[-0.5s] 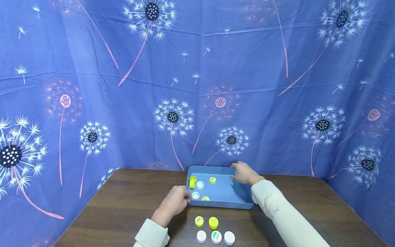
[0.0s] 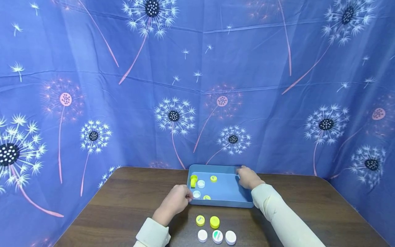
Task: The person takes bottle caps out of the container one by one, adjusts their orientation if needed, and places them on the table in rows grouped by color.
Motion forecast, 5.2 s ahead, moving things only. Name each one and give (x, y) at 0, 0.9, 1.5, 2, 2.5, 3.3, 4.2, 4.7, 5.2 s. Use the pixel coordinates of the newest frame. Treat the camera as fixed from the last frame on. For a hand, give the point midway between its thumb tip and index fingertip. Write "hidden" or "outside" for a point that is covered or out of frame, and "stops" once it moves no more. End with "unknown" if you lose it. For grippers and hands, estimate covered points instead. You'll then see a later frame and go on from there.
white bottle cap with printed mark: hidden hidden (243, 180) (240, 178) (234, 177) (243, 222) (246, 241) stops
right hand: (242, 178) (245, 179) (248, 182) (245, 179) (236, 179) (249, 226) (253, 246) (253, 246) (252, 242)

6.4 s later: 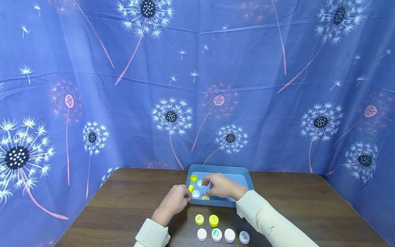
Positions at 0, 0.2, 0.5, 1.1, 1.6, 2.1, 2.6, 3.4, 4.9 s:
plain yellow bottle cap: (191, 188) (191, 188) (191, 188) (190, 188) (190, 188) (197, 184) (209, 189) (228, 217) (230, 222)
right hand: (206, 192) (199, 190) (195, 189) (193, 193) (192, 192) (197, 187) (211, 192) (232, 221) (237, 217)

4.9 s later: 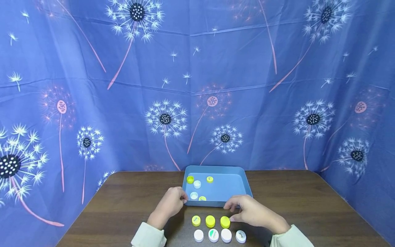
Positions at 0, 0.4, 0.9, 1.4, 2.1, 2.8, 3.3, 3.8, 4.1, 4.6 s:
plain white bottle cap: (194, 196) (194, 196) (194, 196) (194, 196) (194, 196) (194, 195) (194, 194) (196, 189) (200, 186) (212, 187)
right hand: (232, 217) (230, 217) (228, 202) (210, 185) (196, 196) (197, 197) (196, 196) (197, 192) (199, 190) (213, 189)

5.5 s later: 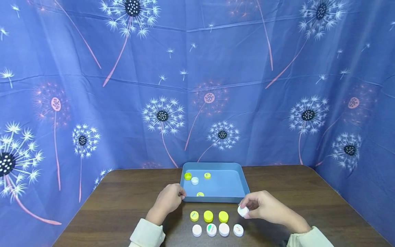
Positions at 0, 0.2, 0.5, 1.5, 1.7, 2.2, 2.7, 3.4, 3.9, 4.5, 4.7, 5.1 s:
plain white bottle cap: (243, 211) (247, 216) (251, 224) (253, 225) (252, 224) (253, 228) stops
right hand: (247, 215) (253, 220) (257, 230) (255, 232) (254, 232) (255, 235) (254, 234) (245, 197) (217, 181) (200, 192) (201, 193) (202, 196)

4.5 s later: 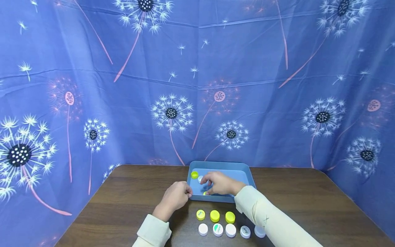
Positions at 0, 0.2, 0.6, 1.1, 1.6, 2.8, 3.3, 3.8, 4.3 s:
yellow bottle cap with label: (206, 193) (206, 193) (207, 192) (208, 191) (209, 189) (243, 208) (246, 218) stops
right hand: (207, 191) (208, 193) (209, 195) (210, 194) (212, 191) (245, 211) (248, 222) stops

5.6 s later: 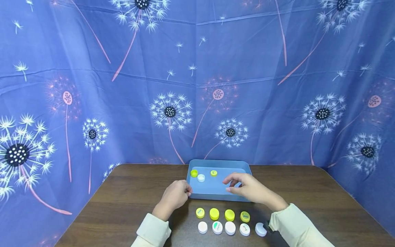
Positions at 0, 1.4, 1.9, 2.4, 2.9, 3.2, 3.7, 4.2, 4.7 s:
white bottle cap with green mark: (201, 178) (199, 177) (201, 179) (202, 181) (203, 180) (210, 180) (227, 188) (251, 203) (271, 222)
right hand: (228, 188) (202, 180) (204, 183) (205, 183) (204, 183) (210, 183) (227, 191) (255, 206) (276, 227)

